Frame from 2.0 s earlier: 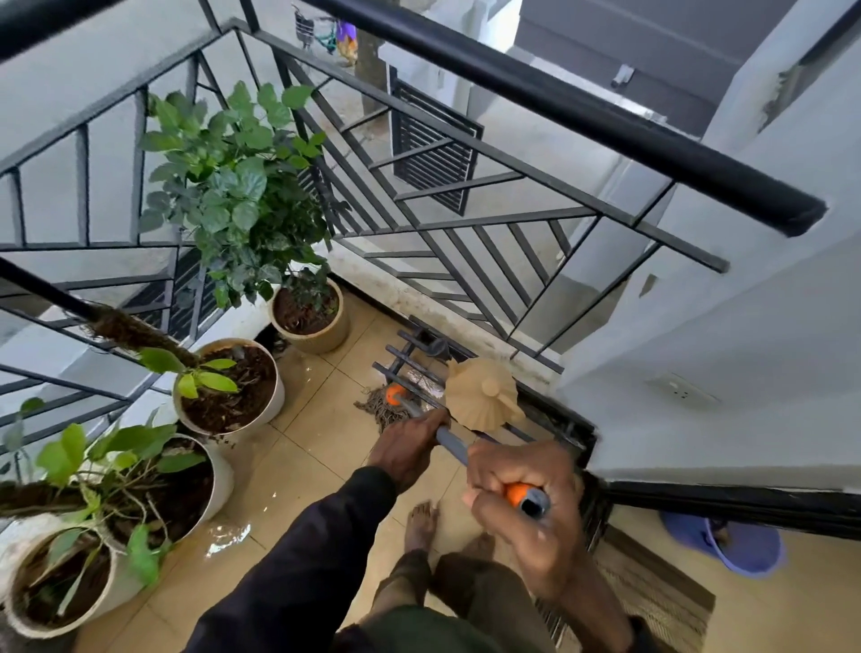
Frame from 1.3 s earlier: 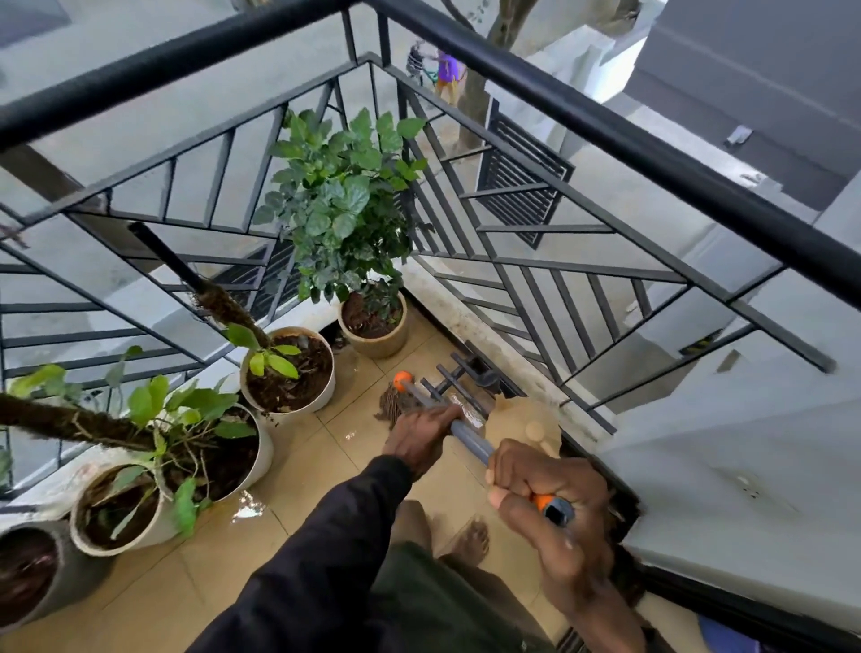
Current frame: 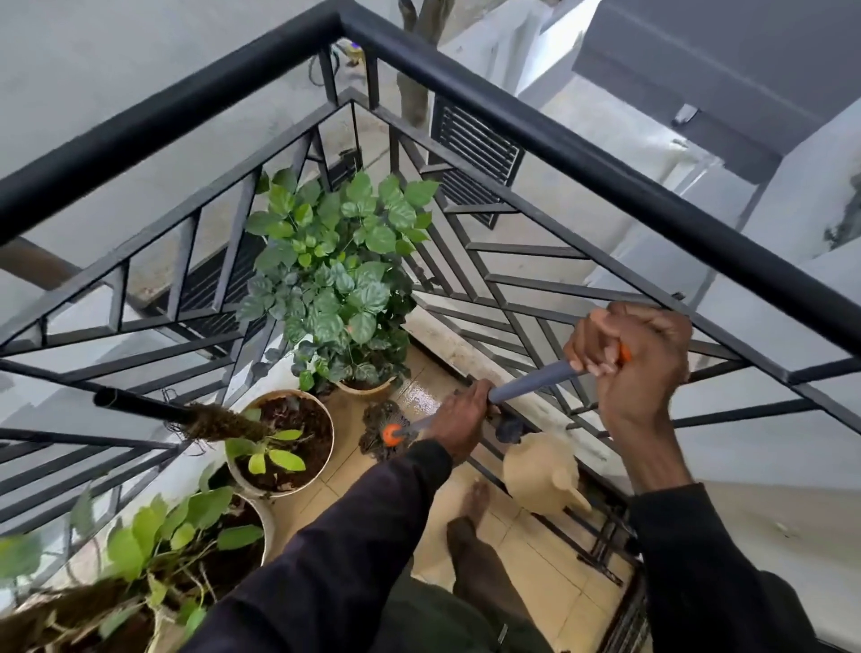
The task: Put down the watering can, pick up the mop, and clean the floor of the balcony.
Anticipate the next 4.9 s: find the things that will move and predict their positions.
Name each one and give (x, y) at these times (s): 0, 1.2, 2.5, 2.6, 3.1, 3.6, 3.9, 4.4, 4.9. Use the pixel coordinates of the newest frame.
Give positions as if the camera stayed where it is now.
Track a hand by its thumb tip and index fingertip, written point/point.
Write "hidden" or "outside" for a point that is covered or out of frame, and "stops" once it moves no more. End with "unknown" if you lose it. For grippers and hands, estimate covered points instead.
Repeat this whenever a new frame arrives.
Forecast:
string mop with grey handle and orange fittings: (498, 394) (550, 285) (522, 334) (518, 332) (511, 282) (506, 338) (518, 337) (505, 292) (517, 325)
left hand: (479, 409)/(490, 397) (528, 314)/(522, 306) (503, 367)/(507, 357) (497, 366)/(503, 353) (497, 303)/(499, 298) (486, 368)/(493, 358) (502, 356)/(500, 355) (488, 312)/(495, 307) (498, 354)/(506, 341)
right hand: (588, 315)/(607, 355) (615, 166)/(641, 189) (581, 219)/(607, 244) (584, 221)/(610, 243) (569, 207)/(599, 221) (558, 245)/(584, 265) (609, 223)/(638, 247) (556, 224)/(578, 248) (559, 232)/(579, 252)

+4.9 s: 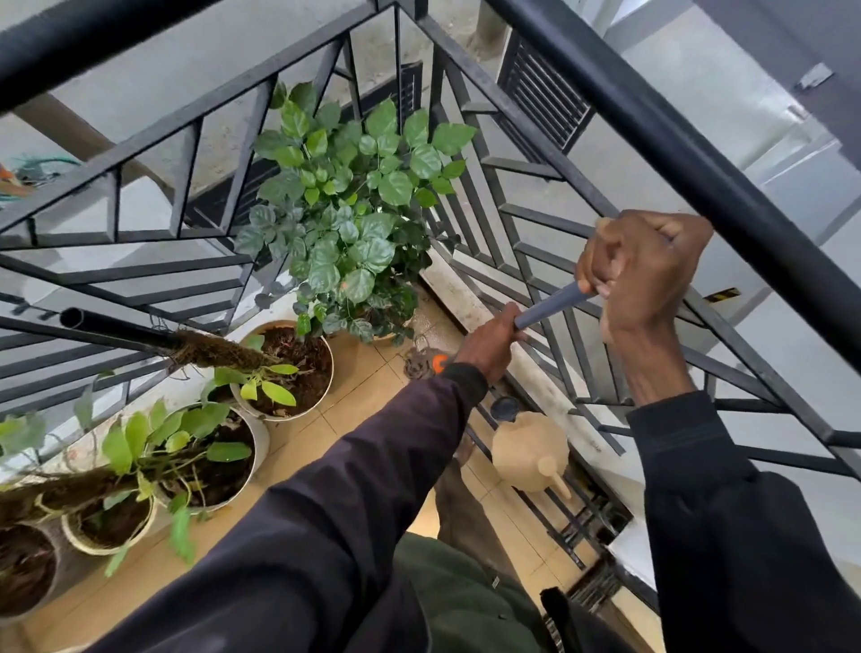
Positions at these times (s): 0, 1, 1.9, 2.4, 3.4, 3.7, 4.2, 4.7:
string mop with grey handle and orange fittings: (525, 319) (495, 295) (473, 372) (378, 385) (349, 443) (356, 379) (348, 352) (332, 423)
left hand: (503, 339)/(514, 327) (483, 307)/(492, 305) (468, 377)/(472, 374) (392, 377)/(397, 372) (371, 434)/(370, 433) (385, 372)/(390, 368) (364, 360)/(371, 352) (358, 422)/(357, 412)
right hand: (594, 226)/(610, 262) (553, 263)/(562, 290) (589, 308)/(602, 346) (404, 379)/(433, 437) (387, 402)/(405, 449) (363, 317)/(378, 371) (370, 290)/(366, 328) (345, 339)/(356, 374)

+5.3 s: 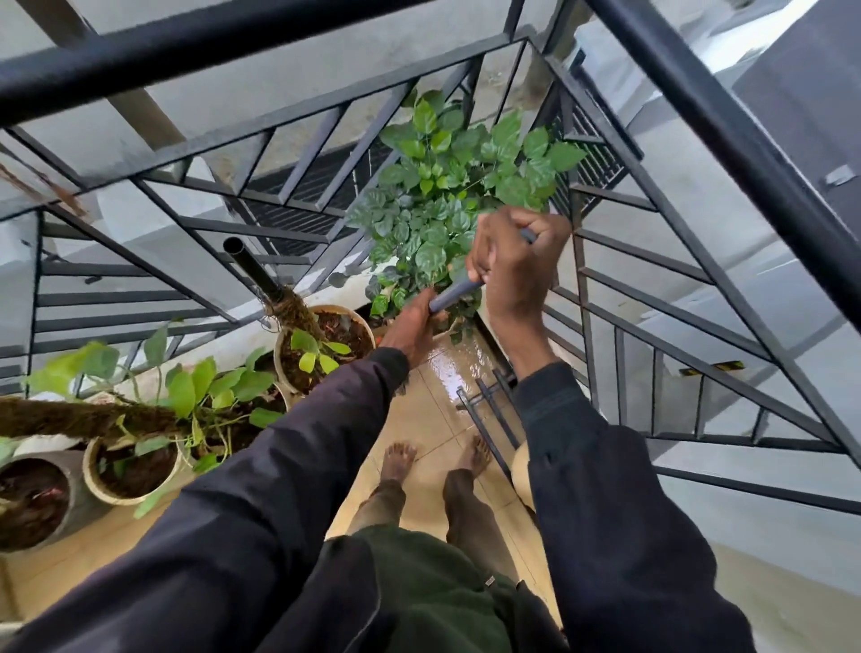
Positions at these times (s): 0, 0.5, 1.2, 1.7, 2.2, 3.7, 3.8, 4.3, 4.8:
string mop with grey handle and orange fittings: (440, 302) (466, 377) (477, 408) (387, 482) (308, 511) (320, 544) (321, 541) (335, 503) (255, 587)
left hand: (448, 303)/(449, 310) (452, 384)/(455, 375) (453, 403)/(455, 385) (384, 470)/(385, 460) (338, 467)/(335, 450) (344, 501)/(341, 491) (353, 488)/(349, 480) (363, 464)/(357, 458) (278, 556)/(282, 536)
right hand: (476, 220)/(486, 248) (545, 296)/(556, 323) (566, 364)/(589, 403) (452, 438)/(469, 479) (303, 537)/(315, 621) (348, 567)/(383, 612) (336, 579)/(364, 649) (355, 512)/(375, 569) (290, 568)/(302, 614)

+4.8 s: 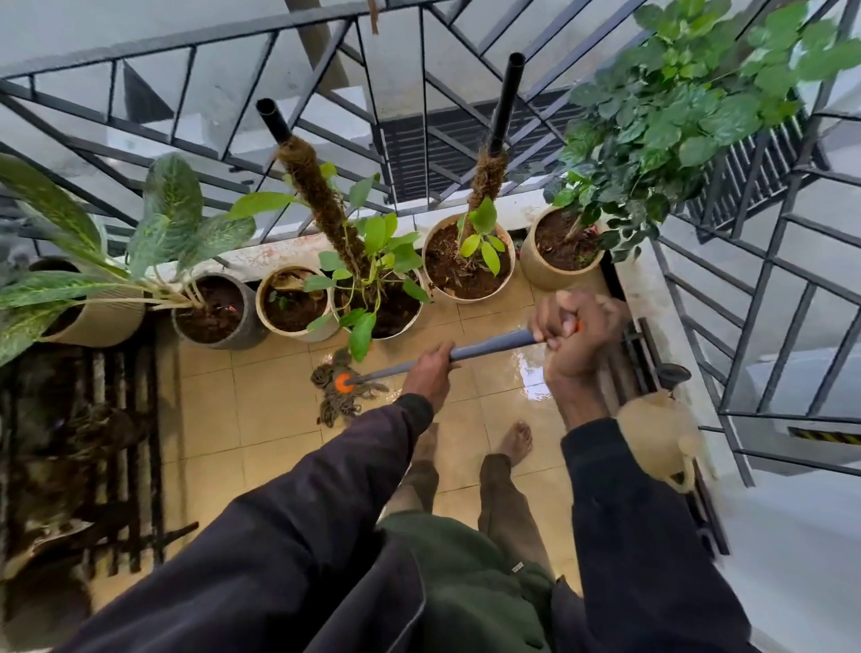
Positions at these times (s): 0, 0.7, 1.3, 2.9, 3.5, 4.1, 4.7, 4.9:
string mop with grey handle and orange fittings: (460, 353) (474, 302) (394, 324) (229, 384) (194, 331) (165, 363) (90, 406) (91, 396)
left hand: (449, 364)/(452, 352) (487, 310)/(485, 304) (417, 333)/(413, 314) (278, 388)/(280, 373) (277, 331)/(279, 320) (247, 359)/(250, 352) (171, 398)/(177, 380) (177, 386)/(174, 378)
right hand: (551, 296)/(565, 324) (549, 202)/(569, 245) (421, 238)/(438, 269) (166, 314)/(161, 349) (44, 292)/(0, 338) (12, 327)/outside outside outside

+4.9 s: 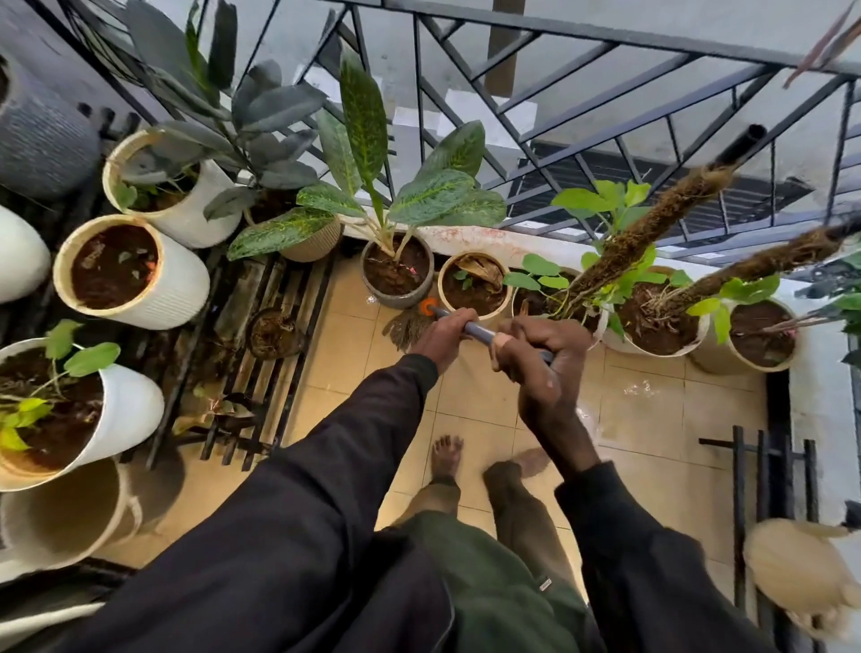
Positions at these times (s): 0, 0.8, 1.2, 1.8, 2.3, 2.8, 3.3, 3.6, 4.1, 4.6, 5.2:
string mop with grey handle and orange fittings: (475, 330) (459, 328) (477, 272) (346, 270) (279, 211) (282, 192) (295, 231) (293, 210) (322, 197) (328, 232) (315, 260)
left hand: (463, 338)/(472, 332) (434, 353)/(441, 336) (463, 305)/(476, 293) (360, 300)/(370, 287) (323, 252)/(331, 240) (321, 229)/(322, 223) (330, 262)/(333, 265) (327, 244)/(331, 247) (345, 222)/(351, 223) (347, 262)/(352, 257) (333, 297)/(340, 286)
right hand: (503, 324)/(505, 366) (534, 279)/(549, 307) (529, 212)/(554, 234) (367, 190)/(381, 210) (225, 110)/(209, 112) (241, 124)/(234, 147) (282, 113)/(293, 138) (270, 92)/(274, 114) (336, 128)/(331, 146) (360, 138)/(351, 155) (322, 150)/(312, 166)

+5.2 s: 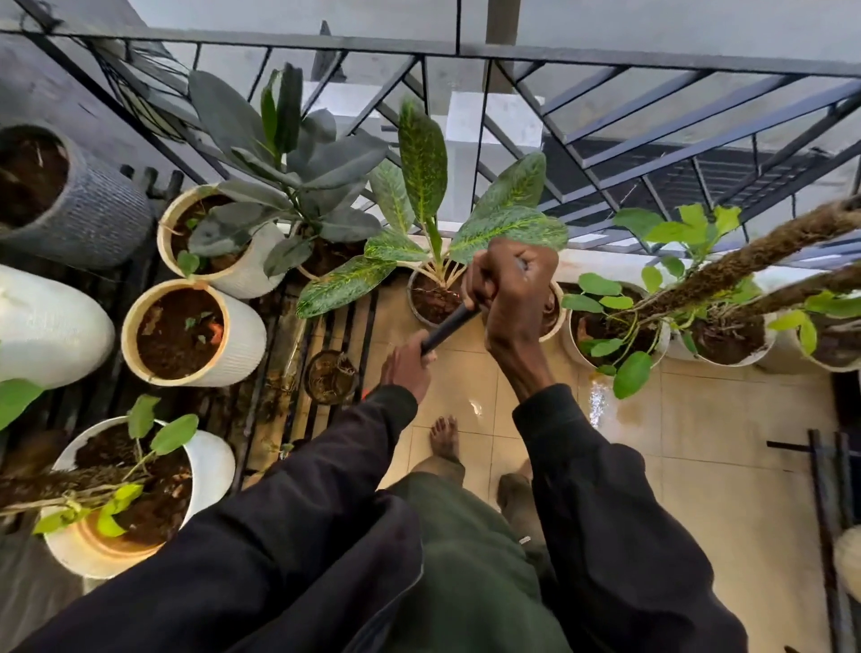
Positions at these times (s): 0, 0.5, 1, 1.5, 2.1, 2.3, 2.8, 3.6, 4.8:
string mop with grey handle and orange fittings: (432, 341) (415, 249) (404, 276) (409, 342) (413, 476) (414, 497) (431, 542) outside outside
left hand: (426, 359)/(432, 347) (414, 271)/(421, 261) (408, 296)/(410, 287) (409, 350)/(410, 333) (409, 468)/(394, 443) (408, 479)/(402, 455) (431, 514)/(425, 494) (294, 636)/(300, 629) outside
right hand: (475, 252)/(484, 282) (441, 170)/(439, 203) (434, 176)/(436, 201) (449, 250)/(456, 284) (447, 417)/(467, 453) (443, 456)/(472, 505) (439, 506)/(467, 565) outside outside

